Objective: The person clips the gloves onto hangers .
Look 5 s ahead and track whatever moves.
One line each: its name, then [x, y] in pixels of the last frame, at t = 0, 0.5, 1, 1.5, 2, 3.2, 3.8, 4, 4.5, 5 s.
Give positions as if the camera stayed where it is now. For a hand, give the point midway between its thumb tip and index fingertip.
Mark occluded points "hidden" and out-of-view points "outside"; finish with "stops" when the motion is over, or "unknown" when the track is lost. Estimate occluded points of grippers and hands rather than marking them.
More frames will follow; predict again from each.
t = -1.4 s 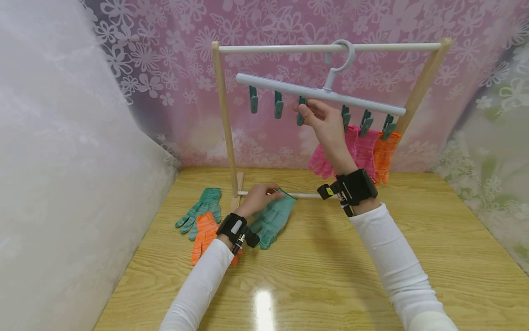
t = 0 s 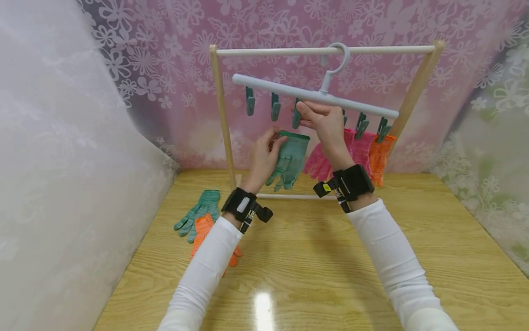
green knit glove: [289, 160] [293, 155] [295, 154] [297, 153] [296, 152] [297, 154] [287, 157] stops
left hand: [291, 135] [292, 129] [293, 126] [291, 122] [290, 130] [282, 157] [277, 155] [281, 157] [286, 163] [260, 166]
right hand: [303, 103] [303, 103] [303, 103] [302, 105] [304, 111] [309, 161] [316, 132] [289, 124] [278, 110] [276, 108]

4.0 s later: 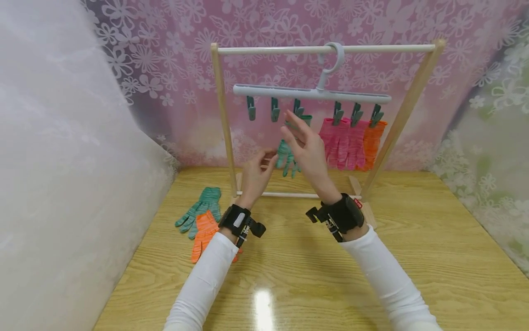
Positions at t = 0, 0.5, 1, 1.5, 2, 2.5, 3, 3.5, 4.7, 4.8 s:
orange knit glove: [206, 234] [206, 234] [206, 234] [206, 234] [206, 234] [206, 234] [222, 246] [225, 244] [254, 190] [257, 188]
left hand: [281, 154] [286, 160] [261, 163] [229, 196] [229, 232] [219, 214] [215, 226] [223, 217] [260, 165] [264, 160]
right hand: [289, 121] [279, 107] stops

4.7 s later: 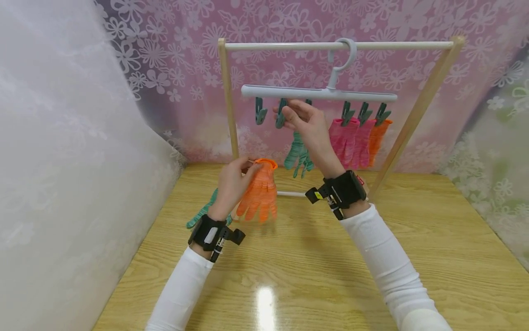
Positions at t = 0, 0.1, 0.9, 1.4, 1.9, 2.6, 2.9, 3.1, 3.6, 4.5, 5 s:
orange knit glove: [260, 190] [263, 188] [276, 166] [279, 161] [283, 157] [284, 156] [286, 157] [286, 158] [286, 161] [288, 157] [282, 166]
left hand: [266, 163] [270, 159] [277, 136] [280, 130] [278, 126] [279, 126] [280, 128] [280, 129] [280, 139] [278, 169] [276, 173]
right hand: [287, 106] [286, 106] [289, 105] [290, 105] [288, 105] [291, 108] [290, 116] [289, 125] [293, 127] [315, 141] [277, 126]

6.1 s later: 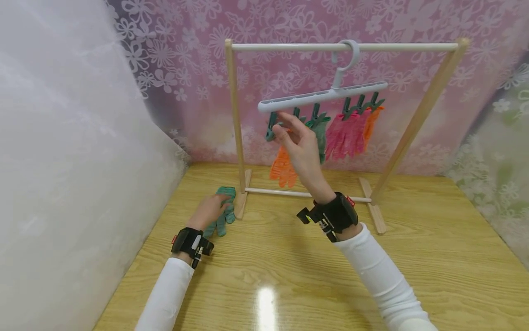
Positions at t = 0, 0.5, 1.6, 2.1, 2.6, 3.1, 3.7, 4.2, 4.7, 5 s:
green knit glove: [219, 211] [218, 214] [233, 252] [250, 258] [265, 240] [268, 231] [270, 230] [268, 228] [264, 230] [262, 227]
left hand: [234, 202] [231, 213] [246, 246] [265, 252] [277, 239] [280, 223] [272, 208] stops

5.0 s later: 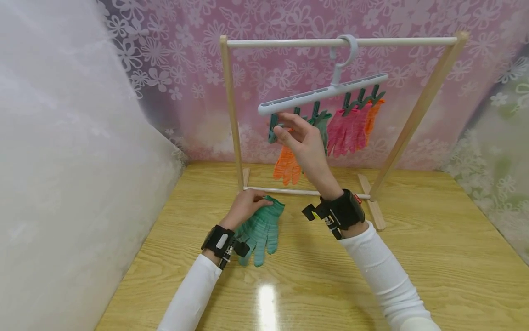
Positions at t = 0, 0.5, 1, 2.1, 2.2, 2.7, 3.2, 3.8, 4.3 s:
green knit glove: [261, 228] [262, 216] [267, 203] [270, 176] [269, 175] [268, 176] [270, 175] [269, 173] [271, 170]
left hand: [272, 205] [279, 191] [278, 177] [271, 149] [271, 148] [270, 144] [270, 137] [267, 140] [270, 166]
right hand: [279, 124] [279, 124] [280, 124] [276, 122] [276, 122] [276, 122] [277, 122] [280, 134] [286, 156]

